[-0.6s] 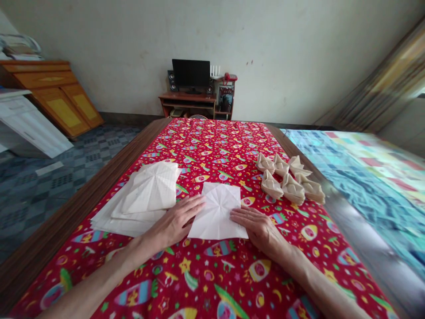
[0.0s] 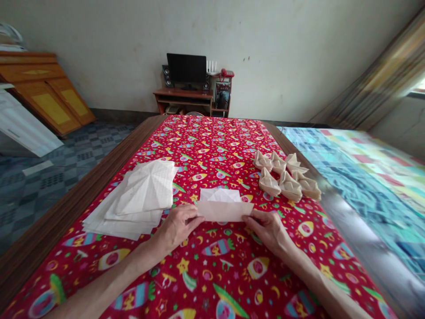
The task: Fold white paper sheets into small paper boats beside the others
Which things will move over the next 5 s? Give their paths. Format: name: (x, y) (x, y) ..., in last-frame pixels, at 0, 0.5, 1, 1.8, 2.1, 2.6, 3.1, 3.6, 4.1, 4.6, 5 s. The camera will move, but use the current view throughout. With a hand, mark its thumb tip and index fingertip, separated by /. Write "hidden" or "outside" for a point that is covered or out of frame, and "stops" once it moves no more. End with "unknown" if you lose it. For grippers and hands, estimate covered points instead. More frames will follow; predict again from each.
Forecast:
left hand: (204, 216)/(196, 228) (204, 209)/(199, 218) (204, 206)/(199, 211) (222, 223)/(231, 209) (223, 224)/(232, 211) (224, 227)/(233, 215) (215, 235)/(222, 217) (210, 235)/(217, 217) (197, 225)/(205, 212) (204, 218)/(212, 205) (195, 209)/(209, 196)
right hand: (243, 217)/(246, 229) (241, 209)/(243, 217) (240, 207)/(244, 214) (240, 207)/(243, 214) (240, 206)/(244, 214) (241, 206)/(242, 202) (233, 245)/(228, 217) (231, 242)/(225, 218) (235, 227)/(231, 214) (223, 225)/(213, 218) (227, 218)/(217, 216)

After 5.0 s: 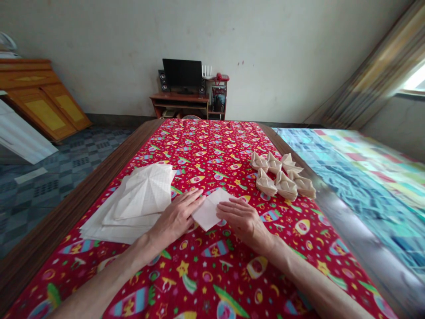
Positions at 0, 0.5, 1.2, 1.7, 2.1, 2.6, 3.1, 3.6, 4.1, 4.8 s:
white paper sheet: (212, 208) (224, 221) (223, 210) (222, 207) stops
left hand: (194, 211)/(207, 198) (209, 226)/(223, 221) (210, 220)/(215, 219) (211, 208)/(207, 215) (210, 207)/(206, 215) (209, 206)/(209, 196) (225, 226)/(233, 212) (224, 228)/(234, 214) (224, 227)/(234, 212) (218, 231)/(226, 217)
right hand: (225, 219)/(215, 217) (239, 220)/(233, 218) (239, 220)/(236, 223) (237, 210)/(242, 220) (236, 211)/(241, 217) (237, 210)/(241, 217) (238, 210)/(241, 217) (237, 210)/(240, 217) (236, 224)/(226, 209) (231, 239)/(224, 213)

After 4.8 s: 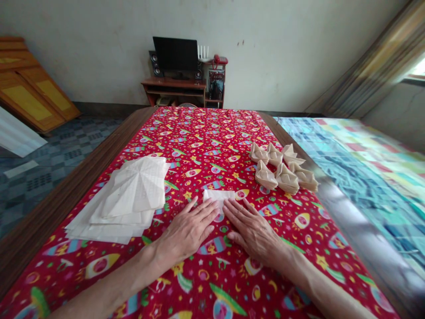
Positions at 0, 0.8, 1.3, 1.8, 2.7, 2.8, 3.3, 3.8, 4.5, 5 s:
left hand: (215, 227)/(223, 212) (206, 225)/(215, 212) (220, 229)/(229, 214) (206, 220)/(214, 214) (211, 222)/(218, 214) (214, 226)/(218, 223) (216, 223)/(218, 222) (215, 211)/(208, 218) stops
right hand: (228, 235)/(222, 208) (237, 231)/(228, 210) (236, 227)/(226, 211) (233, 203)/(237, 203) (230, 223)/(225, 224) (229, 226)/(226, 227) (230, 223)/(229, 226) (234, 229)/(227, 224) (237, 235)/(228, 219) (238, 235)/(229, 219)

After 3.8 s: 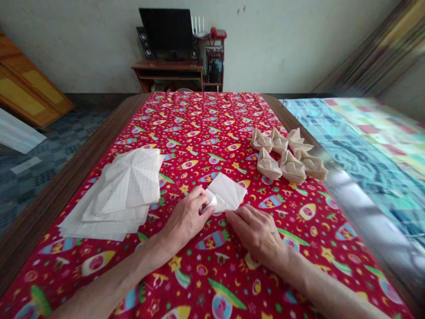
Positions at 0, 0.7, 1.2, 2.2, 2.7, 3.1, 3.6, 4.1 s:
left hand: (213, 204)/(206, 212) (211, 207)/(205, 211) (211, 205)/(205, 212) (208, 207)/(208, 198) (214, 220)/(230, 211) (210, 234)/(221, 213) (198, 229)/(209, 215) (200, 218)/(213, 209)
right hand: (233, 223)/(226, 218) (237, 228)/(227, 212) (238, 227)/(228, 212) (238, 225)/(232, 214) (239, 223)/(233, 219) (238, 223)/(233, 216) (249, 200)/(240, 187) (246, 193)/(234, 189)

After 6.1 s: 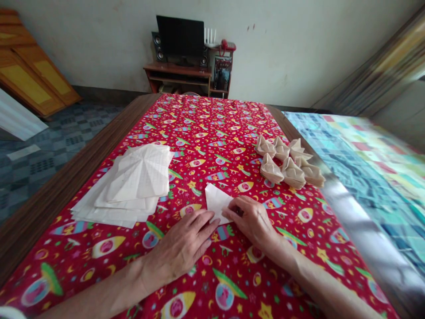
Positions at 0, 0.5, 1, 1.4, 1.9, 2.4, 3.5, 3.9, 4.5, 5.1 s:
white paper sheet: (218, 205) (219, 203) (224, 203) (224, 204) (225, 205) (227, 208) (223, 195) stops
left hand: (209, 238)/(222, 221) (211, 240)/(224, 223) (211, 240)/(223, 224) (212, 240)/(225, 222) (219, 235)/(229, 216) (221, 212)/(230, 201) (215, 193)/(215, 183) (215, 193)/(216, 182) (212, 191)/(214, 183) (206, 191)/(205, 195)
right hand: (226, 211)/(232, 214) (226, 210)/(233, 213) (223, 247)/(212, 224) (236, 253)/(229, 224) (243, 242)/(232, 227) (238, 214)/(244, 204) (234, 189)/(234, 188) (229, 190)/(231, 185) (233, 187)/(233, 189) (239, 190)/(235, 195)

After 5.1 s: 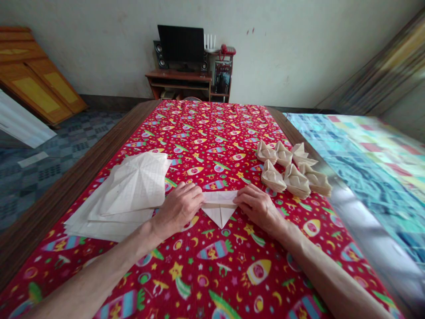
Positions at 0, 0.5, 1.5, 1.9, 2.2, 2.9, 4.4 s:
left hand: (203, 202)/(202, 205) (194, 215)/(212, 205) (220, 232)/(229, 211) (198, 232)/(210, 212) (198, 210)/(201, 211) (208, 205)/(206, 203) (199, 200)/(196, 208)
right hand: (238, 200)/(234, 205) (240, 207)/(233, 210) (232, 235)/(227, 207) (238, 224)/(232, 207) (233, 209)/(234, 209) (234, 200)/(236, 179) (238, 203)/(242, 210)

